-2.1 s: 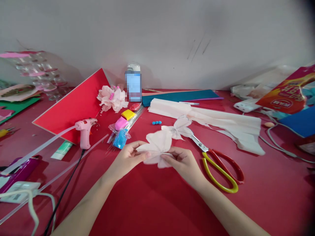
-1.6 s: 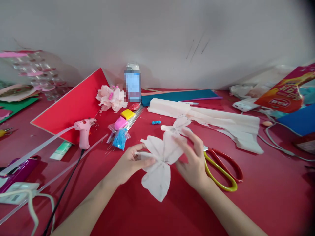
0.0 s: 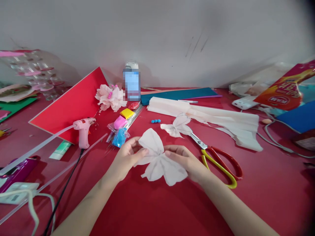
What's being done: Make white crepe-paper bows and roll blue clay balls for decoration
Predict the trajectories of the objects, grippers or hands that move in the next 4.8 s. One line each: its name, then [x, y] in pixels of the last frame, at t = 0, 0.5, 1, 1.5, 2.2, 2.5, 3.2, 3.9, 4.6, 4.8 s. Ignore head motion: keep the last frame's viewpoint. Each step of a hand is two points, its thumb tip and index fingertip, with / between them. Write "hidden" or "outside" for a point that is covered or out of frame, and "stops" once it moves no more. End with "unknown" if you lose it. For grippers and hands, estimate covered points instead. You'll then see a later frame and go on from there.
white crepe-paper butterfly bow: [159, 157] [156, 169] [155, 173] [155, 173] [156, 174] [156, 172] [157, 164] [156, 162] [159, 154] [159, 155]
left hand: [150, 149]/[149, 140] [153, 157]/[150, 156] [155, 161]/[151, 161] [153, 157]/[146, 165] [150, 152]/[141, 163] [150, 150]/[149, 144] [153, 153]/[152, 150] [147, 147]/[146, 157] [156, 151]/[153, 155] [153, 150]/[152, 156]
right hand: [164, 149]/[157, 152] [156, 166]/[157, 172] [152, 169]/[158, 175] [153, 168]/[163, 175] [155, 167]/[163, 175] [155, 165]/[161, 172] [155, 159]/[158, 166] [156, 157]/[159, 164] [159, 151]/[161, 160] [159, 151]/[162, 160]

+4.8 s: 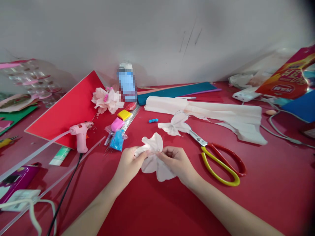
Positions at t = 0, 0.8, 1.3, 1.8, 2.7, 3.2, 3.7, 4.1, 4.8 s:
white crepe-paper butterfly bow: [156, 155] [159, 149] [156, 151] [156, 152] [159, 148] [157, 149] [157, 148] [158, 147] [157, 144]
left hand: [150, 150]/[149, 157] [152, 151]/[150, 152] [154, 152]/[153, 154] [154, 151]/[153, 158] [149, 153]/[146, 143] [157, 153]/[157, 150] [154, 152]/[155, 151] [150, 153]/[151, 148] [154, 151]/[154, 152]
right hand: [155, 151]/[159, 160] [160, 147]/[161, 151] [156, 151]/[152, 153] [156, 152]/[153, 153] [161, 147]/[159, 150] [157, 151]/[154, 149] [156, 151]/[157, 155] [158, 150]/[159, 154] [158, 149]/[157, 152]

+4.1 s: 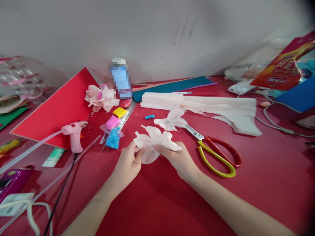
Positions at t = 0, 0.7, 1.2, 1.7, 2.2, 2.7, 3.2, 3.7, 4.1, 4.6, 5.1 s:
white crepe-paper butterfly bow: [155, 143] [154, 141] [154, 141] [155, 141] [163, 132] [161, 133] [151, 148] [149, 146] [186, 167] [165, 150] [160, 147]
left hand: [146, 149]/[148, 144] [150, 147]/[150, 149] [152, 147]/[154, 150] [152, 150]/[155, 145] [151, 148]/[151, 138] [144, 144]/[153, 145] [145, 146]/[140, 139] [141, 145]/[142, 143] [148, 187]/[151, 150] [164, 160]/[162, 153] [151, 151]/[154, 146]
right hand: [154, 146]/[156, 150] [153, 145]/[153, 148] [154, 145]/[165, 157] [157, 144]/[167, 154] [164, 136]/[167, 145] [161, 137]/[161, 137] [158, 139]/[155, 143] [160, 139]/[155, 140] [203, 154]/[181, 147] [196, 138]/[180, 132] [180, 121]/[176, 122]

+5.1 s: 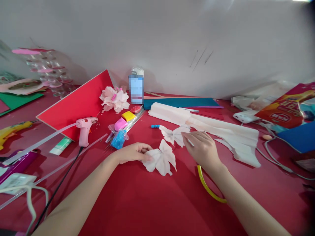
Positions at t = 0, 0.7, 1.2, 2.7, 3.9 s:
white crepe-paper butterfly bow: [161, 158] [158, 162] [151, 165] [157, 174] [159, 174]
white crepe-paper butterfly bow: [175, 134] [170, 143] [162, 152] [163, 158] [164, 157]
left hand: [154, 160]/[156, 156] [155, 155]/[159, 153] [155, 144]/[158, 148] [160, 157]/[163, 157] [161, 158]/[163, 156]
right hand: [185, 138]/[181, 137] [176, 162]/[169, 158] [170, 171]/[161, 169] [177, 157]/[167, 155] [170, 157]/[170, 154]

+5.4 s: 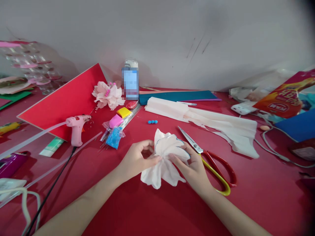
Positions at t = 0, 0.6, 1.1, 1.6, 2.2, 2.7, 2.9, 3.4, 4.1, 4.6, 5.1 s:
white crepe-paper butterfly bow: [158, 172] [152, 170] [152, 146] stops
white crepe-paper butterfly bow: [165, 151] [159, 156] [179, 143] [194, 133] [198, 132] [198, 132] [196, 132] [198, 132] [195, 133] stops
pink hot glue gun: [77, 127] [77, 127] [77, 127] [77, 127] [77, 127] [77, 127] [77, 127] [77, 127] [91, 121] [133, 133] [131, 130]
left hand: [162, 157]/[159, 154] [157, 159]/[158, 153] [148, 148]/[152, 150] [151, 146]/[154, 133] [116, 122]/[112, 112] [85, 146]/[79, 156] [96, 141]/[91, 143] [108, 137]/[103, 137] [99, 128]/[93, 131] [128, 140]/[121, 145] [126, 138]/[122, 139]
right hand: [170, 154]/[172, 150] [167, 154]/[166, 150] [181, 142]/[182, 146] [194, 138]/[199, 143] [199, 140]/[202, 143] [199, 139]/[202, 143] [198, 140]/[202, 142] [199, 139]/[204, 145] [197, 140]/[203, 145] [198, 138]/[202, 143] [198, 138]/[201, 142]

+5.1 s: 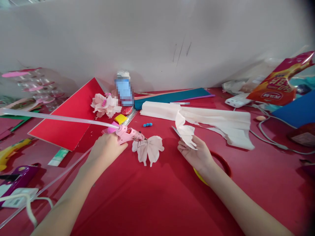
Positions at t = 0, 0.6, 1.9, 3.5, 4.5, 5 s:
pink hot glue gun: [125, 134] [127, 135] [126, 142] [125, 137] [124, 136] [125, 143]
left hand: [122, 142]/[119, 144] [122, 141]/[119, 143] [120, 149]/[116, 152] [125, 145]/[118, 148] [119, 145]/[117, 144] [115, 152]/[114, 157]

